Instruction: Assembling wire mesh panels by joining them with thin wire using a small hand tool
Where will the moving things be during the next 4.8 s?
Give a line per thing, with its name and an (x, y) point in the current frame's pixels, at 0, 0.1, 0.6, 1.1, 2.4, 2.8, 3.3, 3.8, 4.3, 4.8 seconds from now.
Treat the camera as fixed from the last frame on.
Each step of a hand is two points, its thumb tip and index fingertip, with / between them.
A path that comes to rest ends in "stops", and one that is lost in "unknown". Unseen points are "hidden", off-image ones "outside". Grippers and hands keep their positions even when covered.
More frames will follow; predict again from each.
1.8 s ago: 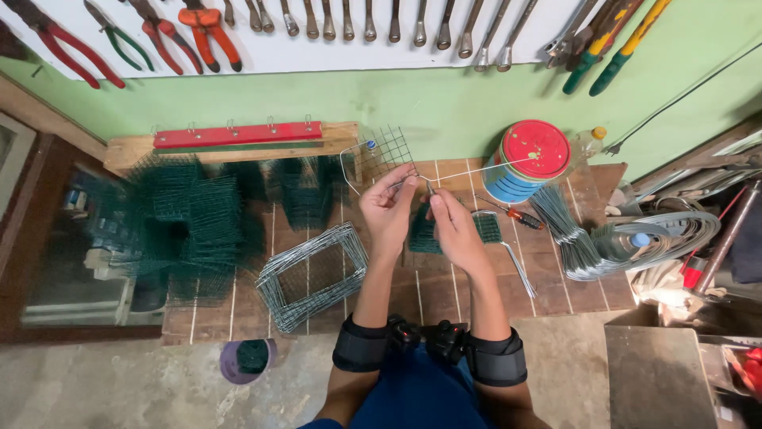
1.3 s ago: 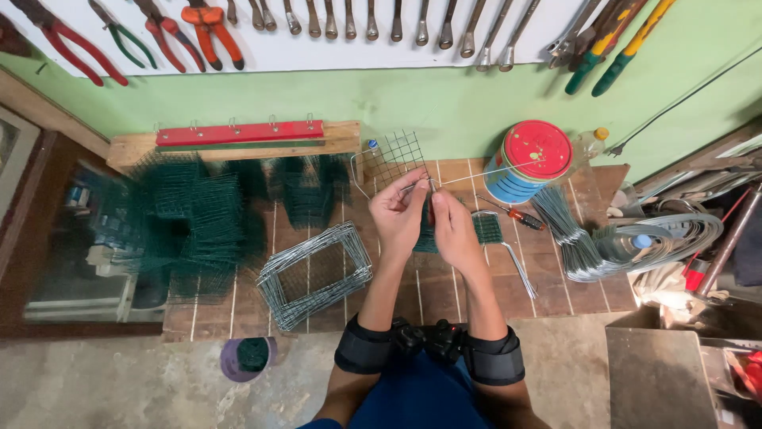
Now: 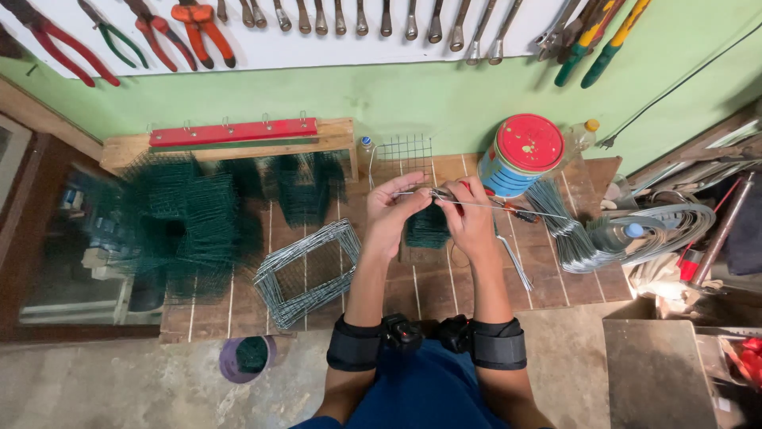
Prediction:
small green wire mesh panel: (406, 162) (408, 164) (412, 169) (405, 164) (397, 172) (398, 169) (397, 168) (402, 161) (410, 179) (397, 161)
right hand: (438, 200)/(445, 189) (440, 202)/(449, 190) (444, 204)/(452, 194) (443, 201)/(445, 201) (434, 203)/(433, 202) (435, 201)/(431, 195) (437, 202)/(440, 191) (435, 195)/(444, 186) (444, 194)/(444, 196) (432, 198)/(436, 188)

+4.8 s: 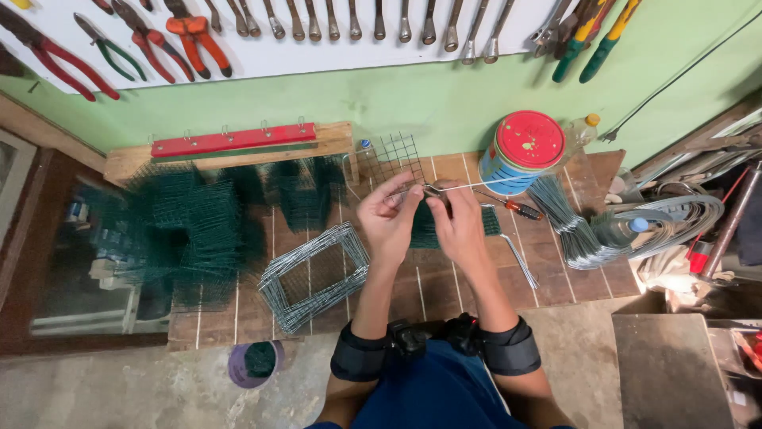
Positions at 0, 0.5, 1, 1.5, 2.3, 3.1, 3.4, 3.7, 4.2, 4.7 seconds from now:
small green wire mesh panel: (394, 161) (405, 162) (415, 160) (420, 163) (466, 148) (476, 149) (473, 153) (472, 156) (469, 150) (471, 161)
bent silver wire frame: (431, 191) (434, 201) (445, 200) (451, 198) (492, 173) (498, 176) (496, 179) (495, 184) (489, 176) (495, 182)
small red-handled pliers: (442, 199) (460, 184) (471, 187) (464, 200) (526, 186) (532, 187) (531, 192) (529, 194) (495, 203) (490, 205)
left hand: (417, 191)/(409, 173) (423, 199)/(421, 175) (438, 199)/(435, 178) (444, 197)/(442, 180) (477, 188)/(461, 156) (480, 188)/(471, 163) (476, 184)/(466, 166) (480, 186)/(472, 168) (473, 181)/(470, 160) (477, 191)/(472, 170)
right hand: (430, 197)/(434, 187) (439, 206)/(450, 184) (446, 201)/(464, 185) (451, 197)/(460, 199) (515, 171)/(504, 181) (521, 176)/(511, 189) (520, 180)/(503, 184) (516, 183)/(502, 190) (498, 204)/(482, 202) (491, 201)/(482, 213)

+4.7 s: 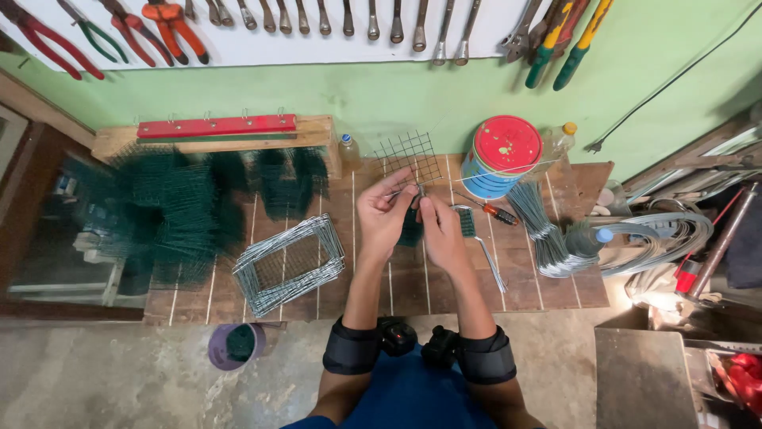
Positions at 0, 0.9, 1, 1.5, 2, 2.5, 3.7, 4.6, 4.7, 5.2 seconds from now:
small green wire mesh panel: (408, 160) (419, 169) (428, 176) (422, 161) (426, 167) (419, 166) (423, 177) (411, 173) (412, 174) (387, 161)
bent silver wire frame: (431, 182) (437, 185) (442, 184) (440, 192) (439, 196) (436, 188) (437, 208) (432, 204) (432, 204) (416, 183)
small red-handled pliers: (425, 204) (435, 209) (436, 209) (445, 203) (451, 201) (436, 205) (453, 197) (440, 198) (442, 200) (438, 209)
left hand: (413, 190)/(410, 169) (423, 191)/(424, 176) (427, 192)/(431, 178) (422, 194)/(422, 173) (420, 195)/(427, 175) (419, 194)/(419, 177) (416, 209)/(421, 187) (413, 207)/(414, 185) (413, 208)/(415, 187) (388, 188)/(390, 170)
right hand: (424, 200)/(419, 212) (436, 200)/(434, 223) (439, 200)/(435, 226) (434, 202)/(438, 197) (432, 203)/(437, 191) (428, 199)/(429, 203) (431, 216)/(447, 200) (422, 213)/(430, 199) (423, 214)/(434, 201) (417, 215)/(434, 178)

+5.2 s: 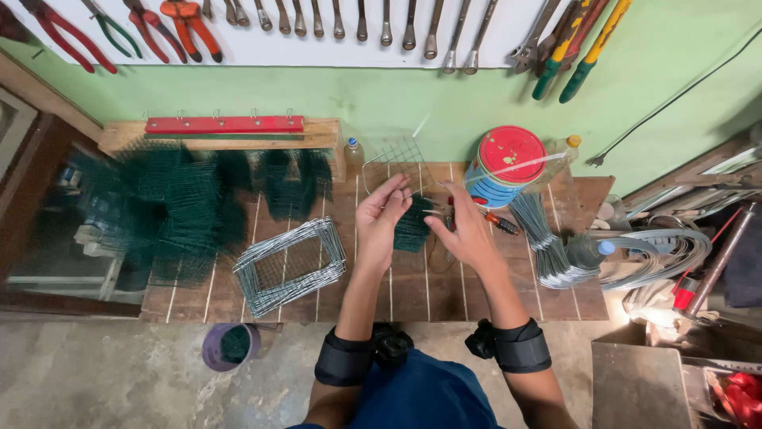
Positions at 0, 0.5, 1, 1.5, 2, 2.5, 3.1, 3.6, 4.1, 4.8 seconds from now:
small green wire mesh panel: (399, 166) (394, 165) (382, 143) (390, 126) (404, 130) (375, 133) (381, 140) (370, 134) (371, 143) (372, 145)
bent silver wire frame: (426, 188) (416, 181) (389, 153) (392, 134) (402, 133) (375, 134) (376, 141) (363, 137) (364, 144) (363, 147)
small red-handled pliers: (448, 214) (426, 199) (426, 152) (425, 162) (436, 161) (409, 165) (422, 169) (389, 186) (383, 187) (381, 189)
left hand: (399, 193)/(401, 175) (396, 188)/(386, 187) (361, 172)/(354, 168) (380, 163)/(378, 143) (391, 170)/(387, 144) (368, 160)/(364, 148) (365, 178)/(367, 152) (363, 170)/(367, 156) (365, 175)/(364, 163) (367, 176)/(370, 165)
right hand: (427, 220)/(445, 184) (407, 190)/(412, 186) (405, 146)/(413, 154) (409, 156)/(409, 166) (423, 153)/(421, 165) (393, 156)/(396, 170) (407, 163)/(412, 179) (387, 183)/(382, 191) (381, 184)/(382, 195) (382, 183)/(385, 204)

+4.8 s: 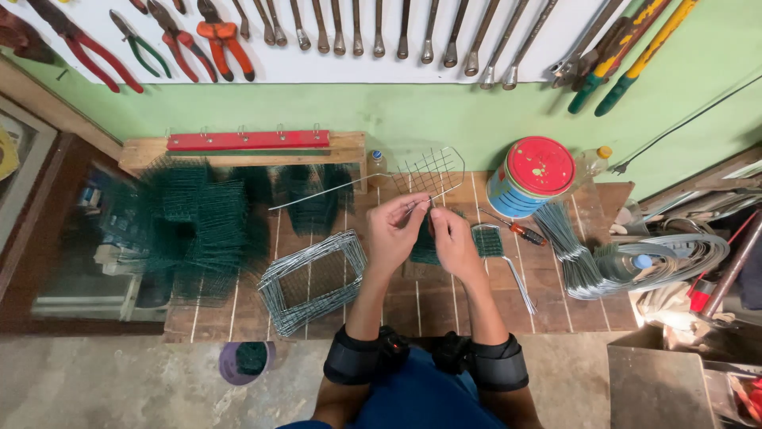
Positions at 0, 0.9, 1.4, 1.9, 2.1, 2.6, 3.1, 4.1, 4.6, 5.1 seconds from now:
small green wire mesh panel: (429, 174) (420, 170) (435, 178) (431, 181) (423, 177) (420, 178) (418, 169) (442, 182) (448, 185) (455, 190)
bent silver wire frame: (419, 176) (414, 173) (427, 179) (425, 183) (417, 178) (412, 180) (412, 172) (434, 183) (440, 186) (448, 190)
small red-handled pliers: (433, 216) (447, 211) (455, 205) (447, 212) (442, 214) (431, 216) (444, 217) (457, 221) (463, 220) (470, 217)
left hand: (424, 205)/(425, 194) (421, 208)/(419, 185) (426, 215)/(429, 194) (422, 215)/(424, 195) (421, 212)/(419, 191) (415, 204)/(415, 191) (418, 211)/(415, 188) (433, 224)/(432, 202) (437, 223)/(439, 202) (441, 223)/(446, 205)
right hand: (436, 210)/(437, 230) (435, 213)/(440, 202) (438, 215)/(443, 200) (434, 217)/(445, 214) (431, 213)/(440, 217) (428, 213)/(435, 223) (435, 219)/(439, 208) (445, 227)/(452, 217) (450, 224)/(459, 213) (453, 228)/(461, 214)

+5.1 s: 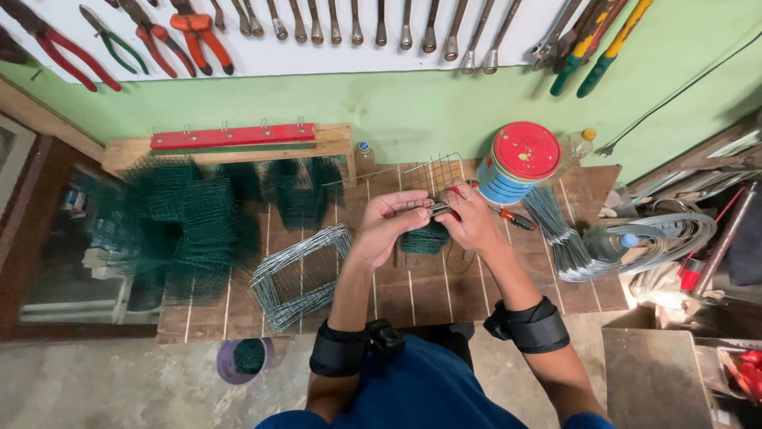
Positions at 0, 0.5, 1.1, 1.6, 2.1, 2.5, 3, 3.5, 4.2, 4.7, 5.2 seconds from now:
small green wire mesh panel: (433, 179) (433, 171) (422, 163) (420, 159) (464, 168) (509, 151) (485, 170) (524, 140) (515, 142) (500, 145) (497, 144)
bent silver wire frame: (426, 179) (426, 171) (415, 163) (413, 160) (461, 168) (506, 153) (487, 172) (523, 145) (512, 147) (496, 147) (494, 146)
small red-handled pliers: (450, 205) (450, 198) (438, 203) (458, 215) (503, 196) (545, 179) (534, 192) (561, 163) (551, 168) (532, 172) (534, 174)
left hand: (421, 213)/(426, 194) (423, 209)/(427, 189) (419, 204)/(420, 185) (414, 194)/(414, 170) (456, 208)/(460, 179) (496, 194)/(499, 166) (483, 220)/(476, 192) (517, 185)/(515, 155) (506, 185)/(505, 160) (486, 174)/(487, 160) (482, 177)/(484, 161)
right hand: (434, 217)/(442, 203) (434, 212)/(442, 199) (426, 204)/(435, 206) (442, 212)/(447, 206) (489, 188)/(486, 198) (531, 171)/(527, 182) (552, 113)/(547, 128) (546, 157)/(545, 171) (535, 163)/(534, 173) (516, 165)/(515, 177) (517, 166)/(514, 176)

